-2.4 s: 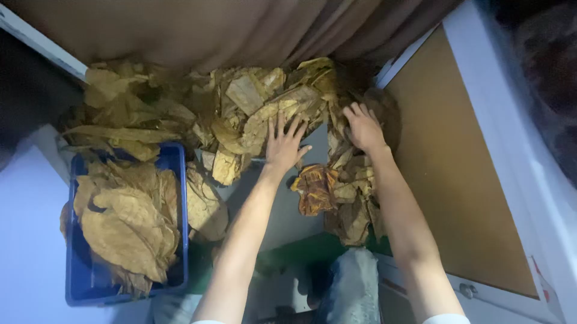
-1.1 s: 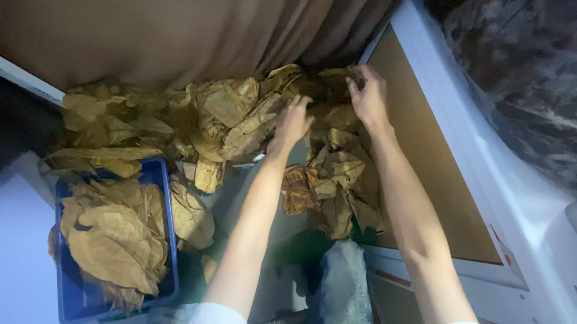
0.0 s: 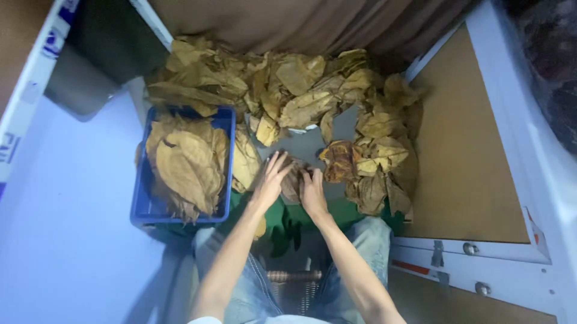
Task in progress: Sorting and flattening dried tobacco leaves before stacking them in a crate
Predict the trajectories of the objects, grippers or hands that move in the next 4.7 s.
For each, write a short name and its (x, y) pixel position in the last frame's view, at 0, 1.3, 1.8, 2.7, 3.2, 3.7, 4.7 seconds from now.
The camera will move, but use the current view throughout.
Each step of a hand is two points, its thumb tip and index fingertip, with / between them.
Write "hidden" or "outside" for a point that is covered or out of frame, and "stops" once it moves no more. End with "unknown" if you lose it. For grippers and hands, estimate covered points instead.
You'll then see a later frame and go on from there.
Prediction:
orange-brown stained cloth: (339, 161) (286, 177) (293, 192) (291, 194) (284, 169) (289, 179) (284, 171)
dark brown tobacco leaf: (292, 181) (281, 184) (282, 182) (282, 180) (281, 188) (279, 182) (279, 190)
left hand: (279, 179)/(292, 164) (291, 206)/(275, 177) (287, 205)/(275, 179) stops
right hand: (304, 189)/(304, 169) (285, 184)/(274, 168) (289, 199)/(285, 185) (288, 205)/(283, 191) (280, 177)/(277, 161) (283, 187)/(281, 174) (280, 177)/(277, 163)

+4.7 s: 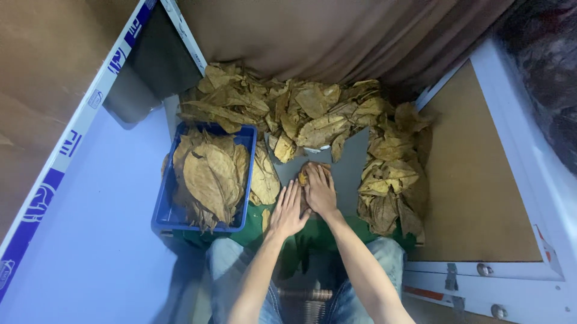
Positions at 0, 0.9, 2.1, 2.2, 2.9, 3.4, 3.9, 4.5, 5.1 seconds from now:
orange-brown stained cloth: (315, 177) (312, 174) (315, 194) (315, 186) (319, 196) (316, 177) (316, 182) (311, 193) (310, 180)
dark brown tobacco leaf: (306, 195) (303, 192) (309, 184) (309, 185) (311, 184) (307, 194) (307, 188) stops
right hand: (308, 183)/(306, 168) (303, 184)/(302, 167) (306, 203)/(307, 190) (308, 196)/(307, 181) (311, 206)/(312, 193) (307, 184)/(309, 170) (308, 192)/(307, 175) (303, 204)/(302, 191) (302, 192)/(302, 176)

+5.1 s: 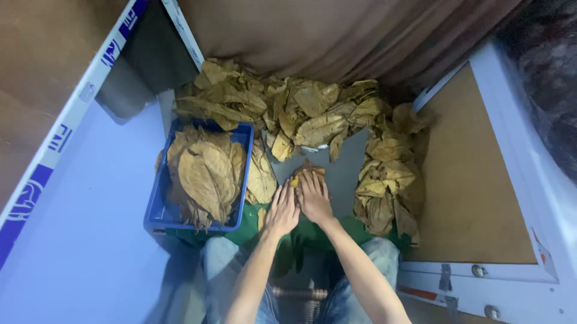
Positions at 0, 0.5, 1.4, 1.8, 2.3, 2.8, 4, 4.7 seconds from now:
orange-brown stained cloth: (307, 181) (309, 180) (314, 179) (316, 185) (314, 175) (315, 194) (310, 178) (308, 184)
right hand: (299, 192)/(299, 177) (299, 190)/(300, 176) (303, 185)/(306, 170) (304, 194)/(308, 179) (305, 182)/(306, 167) (305, 205)/(307, 192) (301, 186)/(300, 170) (302, 196)/(299, 179)

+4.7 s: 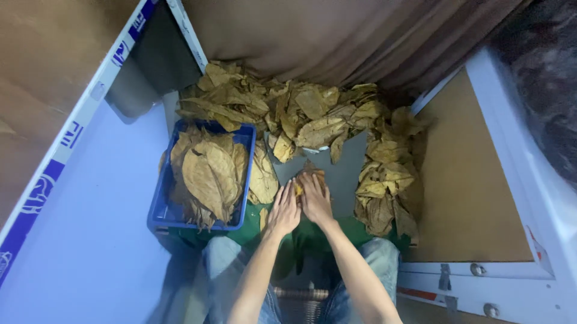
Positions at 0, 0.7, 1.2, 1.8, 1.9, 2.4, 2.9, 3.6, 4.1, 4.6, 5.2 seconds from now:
orange-brown stained cloth: (309, 183) (310, 191) (310, 183) (315, 173) (316, 176) (320, 191) (316, 186) (315, 173) (307, 176) (309, 193) (309, 180)
right hand: (303, 194)/(300, 178) (303, 202)/(300, 188) (303, 195)/(301, 181) (305, 179)/(307, 165) (305, 183)/(309, 169) (310, 199)/(312, 186) (306, 194)/(308, 179) (307, 181)/(306, 167) (303, 186)/(297, 172) (301, 204)/(299, 192) (299, 186)/(299, 174)

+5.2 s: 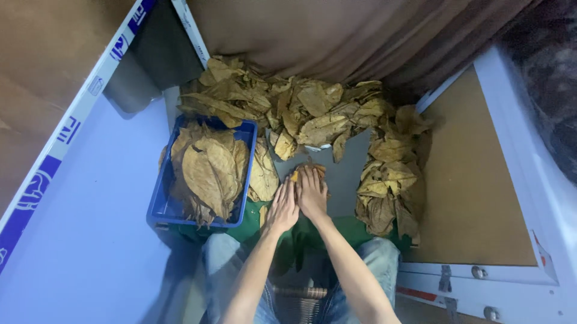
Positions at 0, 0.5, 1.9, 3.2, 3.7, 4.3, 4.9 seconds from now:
orange-brown stained cloth: (309, 177) (309, 169) (316, 189) (320, 171) (320, 181) (311, 187) (309, 174)
dark brown tobacco leaf: (303, 189) (301, 188) (309, 181) (307, 190) (306, 186) (309, 178) (301, 188)
right hand: (299, 184)/(300, 171) (299, 175)/(300, 162) (306, 199)/(309, 185) (308, 177)/(313, 164) (309, 191)/(310, 177) (304, 201)/(301, 186) (300, 182)/(299, 168)

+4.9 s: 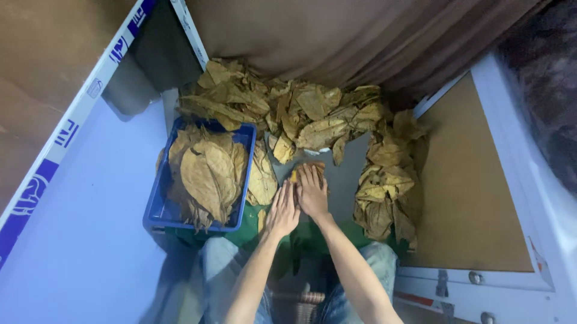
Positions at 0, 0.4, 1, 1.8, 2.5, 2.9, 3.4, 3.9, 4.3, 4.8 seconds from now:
orange-brown stained cloth: (308, 176) (308, 187) (307, 182) (306, 178) (313, 173) (317, 193) (312, 175) (316, 186) (314, 173) (318, 192)
right hand: (300, 185)/(298, 171) (301, 199)/(297, 186) (300, 194)/(297, 183) (297, 189)/(296, 176) (302, 178)/(305, 166) (307, 206)/(308, 193) (301, 181)/(304, 168) (307, 196)/(308, 182) (304, 176)/(306, 164) (307, 200)/(309, 187)

